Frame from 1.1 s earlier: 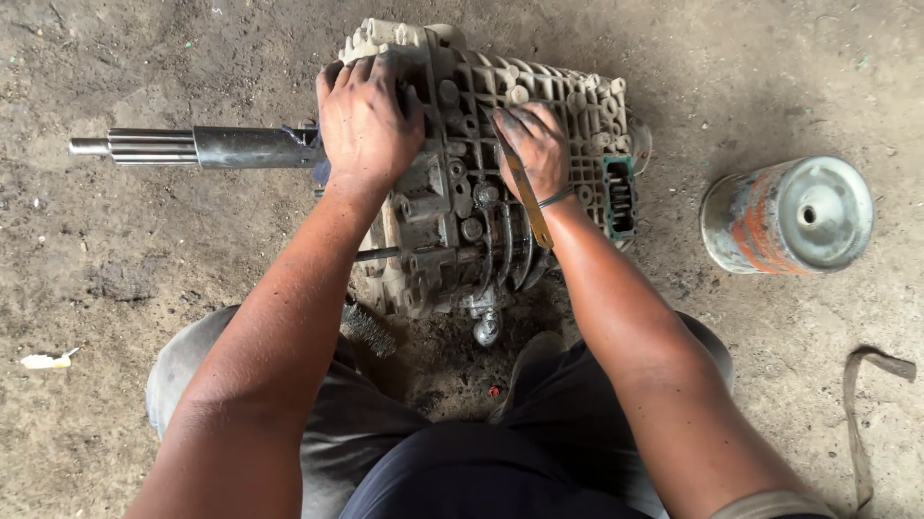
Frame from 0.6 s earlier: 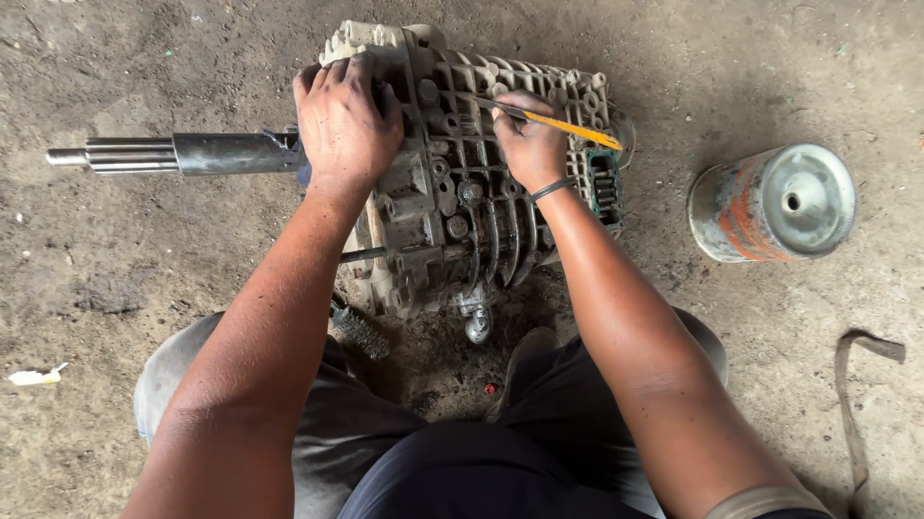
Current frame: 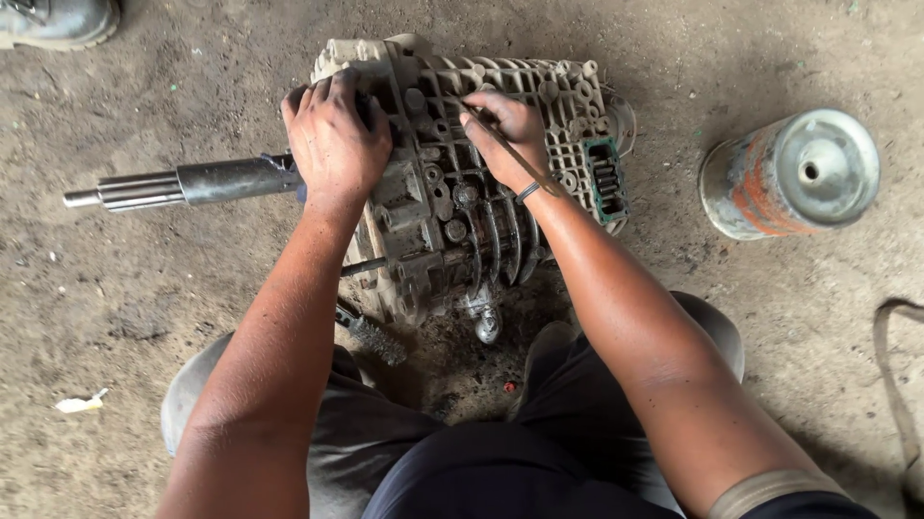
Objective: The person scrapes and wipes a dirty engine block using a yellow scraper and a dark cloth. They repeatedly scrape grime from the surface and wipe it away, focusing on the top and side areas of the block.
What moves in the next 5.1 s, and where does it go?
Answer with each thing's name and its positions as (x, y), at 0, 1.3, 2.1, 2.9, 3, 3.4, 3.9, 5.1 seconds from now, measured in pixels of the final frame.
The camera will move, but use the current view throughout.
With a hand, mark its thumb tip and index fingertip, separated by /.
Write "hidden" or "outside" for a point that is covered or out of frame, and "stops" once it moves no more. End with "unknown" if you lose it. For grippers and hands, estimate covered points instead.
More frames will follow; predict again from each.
yellow hacksaw blade scraper: (505, 146) (502, 184) (514, 111) (510, 132) (506, 137) (506, 139) (500, 156) (502, 127)
left hand: (367, 102)/(355, 86) (366, 99)/(346, 76) (365, 106)/(339, 85) (367, 103)/(337, 87) (367, 104)/(340, 89) (364, 102)/(337, 88) (365, 98)/(334, 78) (362, 98)/(332, 80)
right hand: (469, 117)/(469, 105) (490, 115)/(467, 108) (450, 105)/(453, 101) (462, 100)/(464, 96) (462, 102)/(462, 97) (464, 98)/(463, 96) (464, 99)/(459, 100) (456, 106)/(458, 101)

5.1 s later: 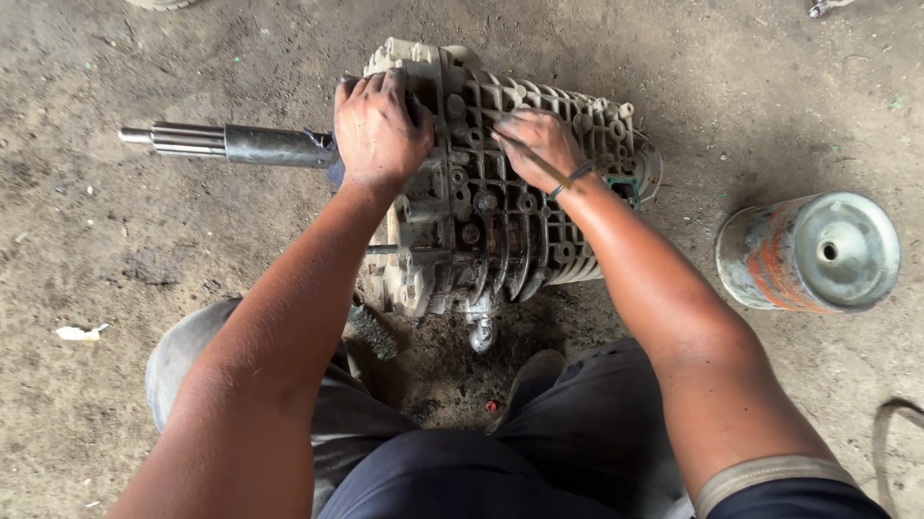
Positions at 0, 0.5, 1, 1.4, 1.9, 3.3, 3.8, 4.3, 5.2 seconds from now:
yellow hacksaw blade scraper: (539, 160) (521, 187) (544, 143) (542, 138) (535, 146) (516, 165) (536, 136) (547, 111) (518, 152)
left hand: (418, 105)/(394, 84) (420, 103)/(394, 80) (418, 101)/(389, 70) (419, 101)/(391, 73) (413, 100)/(388, 76) (411, 95)/(387, 71) (410, 95)/(388, 78) (410, 95)/(380, 68) (409, 96)/(387, 77)

